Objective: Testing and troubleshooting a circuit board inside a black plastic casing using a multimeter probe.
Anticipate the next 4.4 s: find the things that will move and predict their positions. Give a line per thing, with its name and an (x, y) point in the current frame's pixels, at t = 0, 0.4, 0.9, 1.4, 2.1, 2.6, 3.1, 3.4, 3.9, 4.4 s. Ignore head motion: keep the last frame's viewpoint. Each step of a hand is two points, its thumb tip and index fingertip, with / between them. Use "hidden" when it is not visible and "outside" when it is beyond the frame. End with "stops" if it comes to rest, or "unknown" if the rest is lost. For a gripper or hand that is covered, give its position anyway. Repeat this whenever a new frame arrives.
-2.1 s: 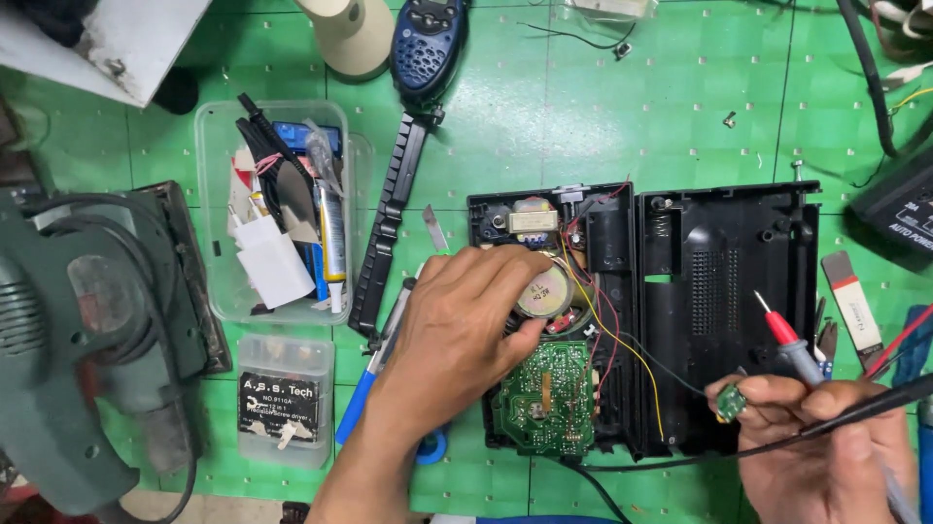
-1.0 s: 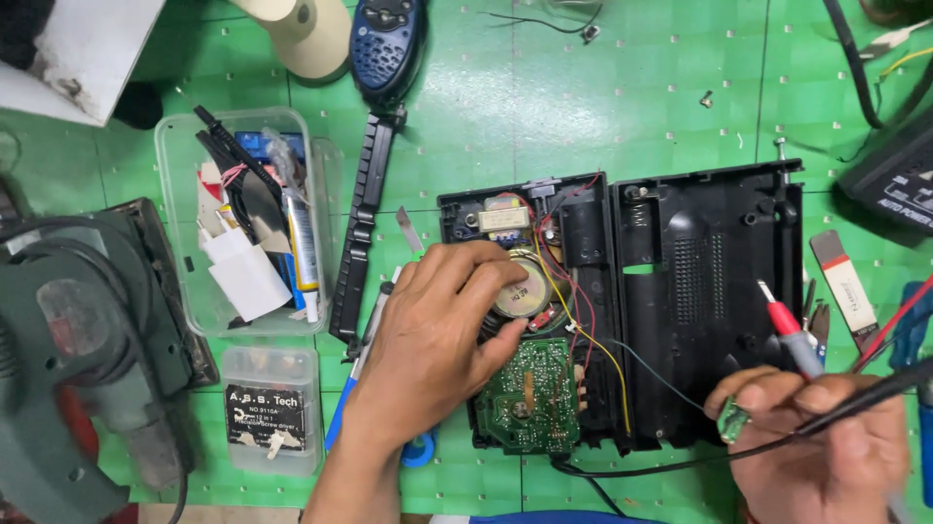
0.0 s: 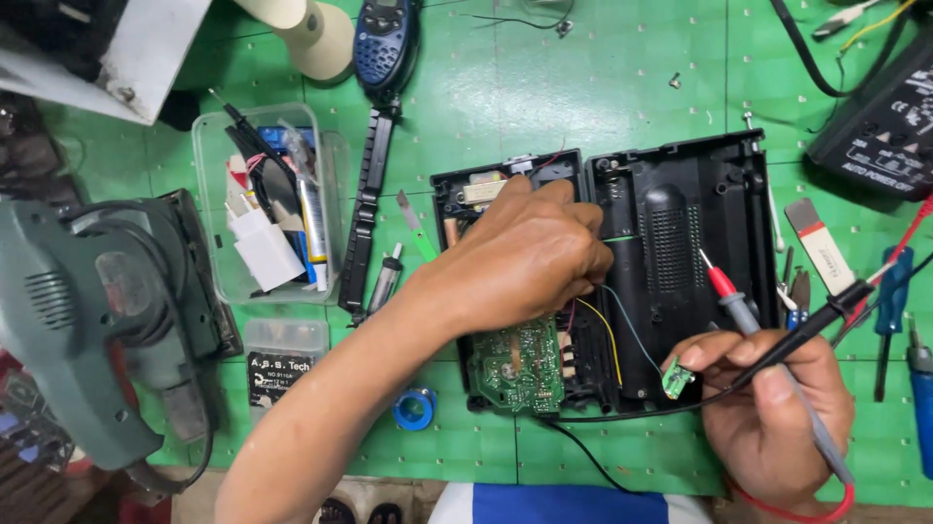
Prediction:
red and grey multimeter probe: (758, 338) (733, 331) (727, 325) (717, 338) (705, 374) (679, 417) (773, 423) (778, 445) (758, 448) (756, 446)
black multimeter probe: (805, 333) (779, 327) (773, 308) (757, 330) (695, 371) (643, 363) (771, 369) (782, 413) (744, 423) (745, 424)
small green circuit board: (676, 380) (663, 371) (658, 352) (646, 367) (614, 375) hidden hidden hidden hidden hidden
left hand: (582, 274)/(566, 286) (569, 281)/(576, 270) (565, 227)/(579, 233) (413, 341)/(390, 315) outside/(605, 500) outside/(553, 506) (549, 470)/(551, 445) (557, 454)/(562, 435) (573, 421)/(582, 387) (572, 421)/(574, 406)
right hand: (767, 376)/(743, 357) (749, 374)/(730, 350) (739, 360)/(729, 339) (729, 377)/(716, 360) (698, 391)/(683, 379) (638, 396)/(626, 383) (737, 406)/(731, 389) (749, 445)/(741, 432) (725, 450)/(725, 436) (726, 446)/(721, 435)

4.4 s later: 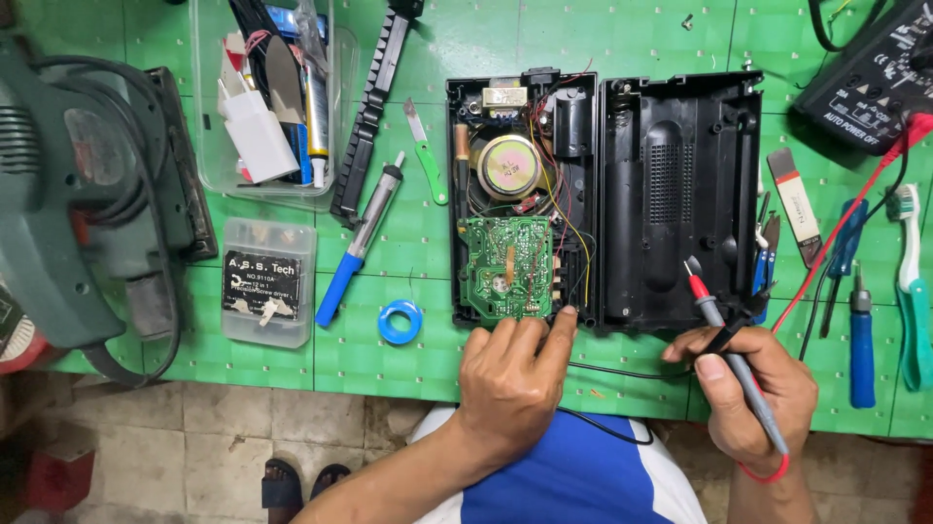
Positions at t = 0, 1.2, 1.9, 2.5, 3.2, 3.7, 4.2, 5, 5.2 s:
red and grey multimeter probe: (732, 357) (728, 358) (728, 357) (727, 358) (731, 347) (724, 359) (735, 358) (735, 344) (734, 338)
black multimeter probe: (723, 338) (718, 334) (716, 335) (717, 334) (722, 331) (710, 337) (724, 334) (736, 318) (733, 313)
left hand: (570, 324)/(572, 311) (558, 320)/(558, 313) (559, 320)/(558, 314) (570, 327)/(563, 310) (586, 351)/(558, 309) (574, 351)/(560, 311) (577, 377)/(563, 342) (452, 256)/(439, 215) (458, 252)/(449, 220)
right hand: (705, 357)/(699, 351) (699, 355)/(693, 346) (700, 355)/(693, 348) (699, 353)/(691, 345) (703, 350)/(698, 340) (697, 359)/(697, 347) (704, 354)/(705, 343) (710, 343)/(707, 341) (711, 340)/(705, 330)

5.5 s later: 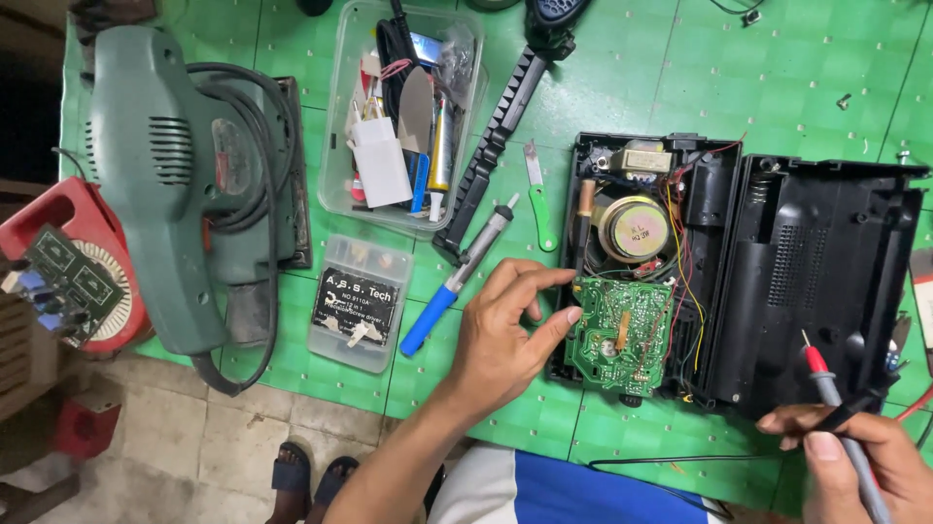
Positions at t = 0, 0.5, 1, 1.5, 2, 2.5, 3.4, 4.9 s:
black multimeter probe: (847, 412) (834, 412) (832, 406) (837, 403) (833, 405) (837, 397) (835, 394) (820, 395)
left hand: (574, 312)/(572, 279) (576, 306)/(579, 270) (615, 278)/(611, 266) (610, 273)/(609, 275) (593, 261)/(598, 243) (562, 290)/(575, 273) (576, 312)/(557, 299) (592, 357)/(650, 342)
right hand: (819, 432)/(814, 424) (815, 421)/(804, 411) (809, 424)/(798, 410) (813, 421)/(796, 409) (813, 420)/(797, 407) (815, 413)/(811, 405) (812, 413)/(813, 401) (801, 418)/(793, 406)

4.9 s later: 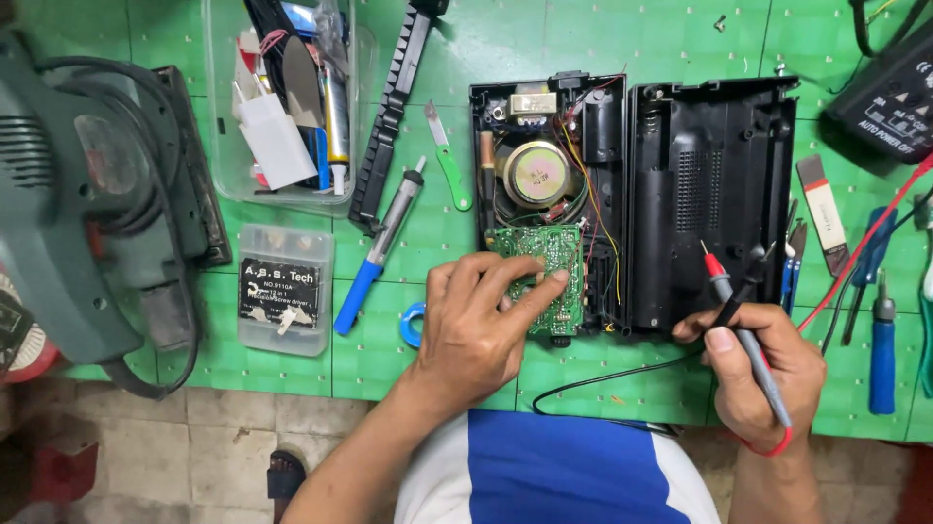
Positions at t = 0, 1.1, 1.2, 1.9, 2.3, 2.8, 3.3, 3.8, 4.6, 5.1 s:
red and grey multimeter probe: (748, 339) (744, 338) (744, 337) (745, 336) (744, 342) (668, 369) (667, 381) (684, 308) (656, 278) (657, 276)
black multimeter probe: (732, 306) (736, 300) (737, 297) (735, 302) (731, 313) (611, 330) (536, 287) (528, 262) (531, 234) (533, 232)
left hand: (513, 303)/(560, 277) (484, 357)/(508, 340) (503, 368)/(522, 343) (510, 370)/(523, 343) (542, 380)/(550, 355) (614, 384)/(622, 351) (548, 334)/(539, 322) (516, 314)/(519, 281) (535, 263)/(533, 245) (531, 259)/(531, 241)
right hand: (716, 330)/(711, 321) (714, 328)/(712, 318) (714, 328)/(715, 319) (714, 329)/(715, 315) (715, 340)/(710, 329) (621, 363)/(631, 339) (693, 424)/(616, 336) (659, 296)/(667, 267) (623, 253)/(621, 237) (625, 253)/(621, 236)

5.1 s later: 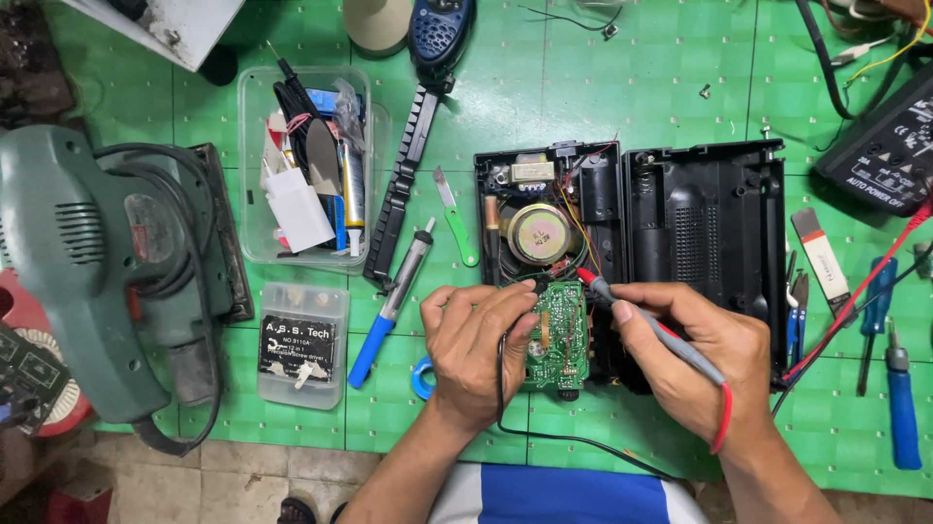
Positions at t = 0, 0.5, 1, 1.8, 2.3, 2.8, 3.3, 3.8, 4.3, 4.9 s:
left hand: (530, 318)/(531, 299) (533, 314)/(531, 295) (527, 311)/(528, 298) (525, 308)/(524, 297) (509, 309)/(509, 299) (547, 311)/(546, 299) stops
right hand: (623, 308)/(618, 291) (624, 305)/(618, 291) (626, 302)/(620, 288) (609, 315)/(600, 298) (627, 309)/(622, 293) (624, 308)/(620, 292) (623, 313)/(618, 297) (618, 314)/(614, 296) (612, 309)/(603, 295) (623, 310)/(616, 297)

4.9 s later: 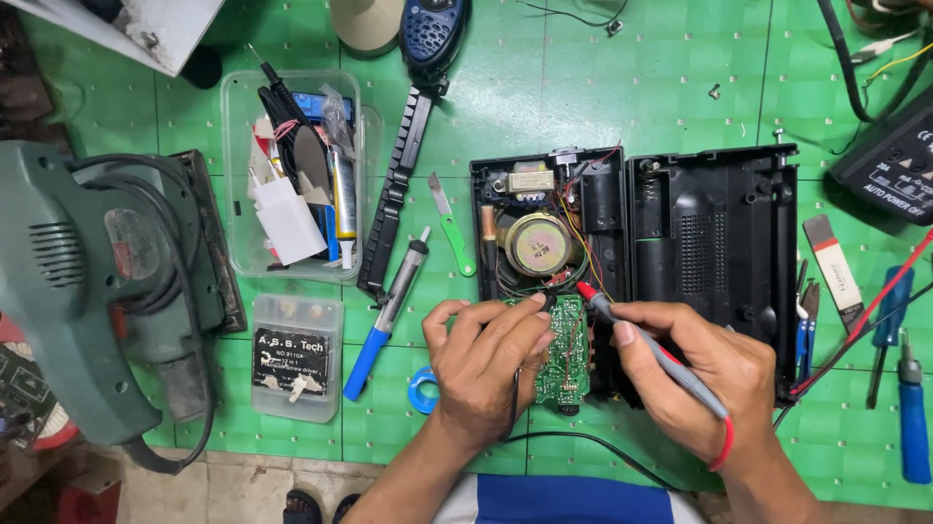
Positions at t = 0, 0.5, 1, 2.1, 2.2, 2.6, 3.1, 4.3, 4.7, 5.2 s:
black multimeter probe: (544, 303) (536, 298) (534, 301) (530, 302) (530, 302) (528, 304) (522, 306) (466, 234) (479, 202) (483, 193)
left hand: (546, 331)/(545, 319) (536, 326)/(536, 316) (533, 331)/(532, 320) (518, 321)/(522, 310) (518, 322)/(522, 311) (521, 324)/(523, 313) (520, 331)/(522, 321) (467, 246)/(468, 234) (478, 206)/(479, 196) (484, 193)/(485, 192)

